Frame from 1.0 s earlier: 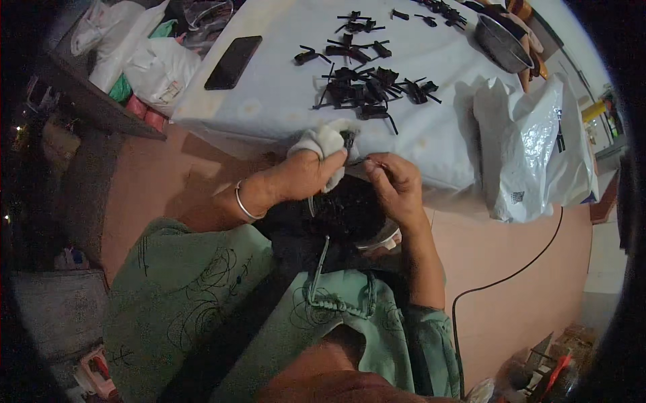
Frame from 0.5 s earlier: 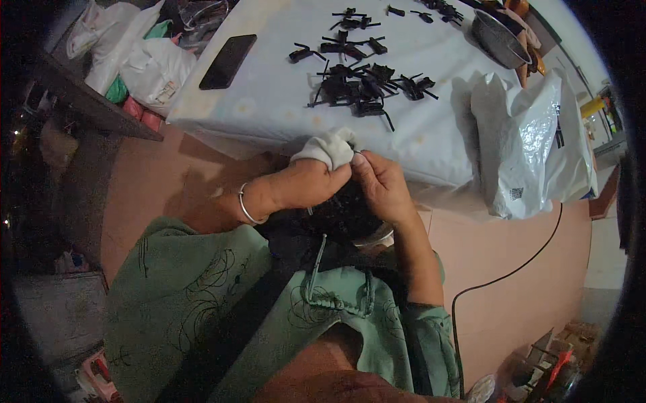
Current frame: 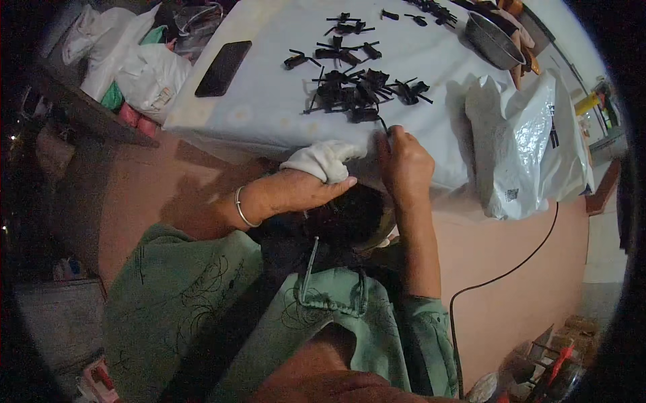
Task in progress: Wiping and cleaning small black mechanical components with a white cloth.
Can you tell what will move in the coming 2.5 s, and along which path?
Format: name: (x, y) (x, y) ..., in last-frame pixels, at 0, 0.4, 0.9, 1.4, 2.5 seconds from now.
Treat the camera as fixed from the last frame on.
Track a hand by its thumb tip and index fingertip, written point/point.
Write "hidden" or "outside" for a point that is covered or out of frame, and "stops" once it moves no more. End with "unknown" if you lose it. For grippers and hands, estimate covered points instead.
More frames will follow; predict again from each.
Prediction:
white cloth: (323, 160) (326, 151) (328, 144) (330, 151) (317, 141)
small black component with prongs: (364, 115) (369, 162) (367, 149) (366, 154) (342, 133)
left hand: (352, 173)/(361, 153) (359, 159)/(375, 149) (359, 156)/(362, 137) (361, 163)/(365, 146) (344, 147)/(346, 124)
right hand: (386, 136)/(399, 137) (403, 155)/(406, 161) (357, 177)/(370, 169) (364, 159)/(362, 172) (357, 170)/(358, 166)

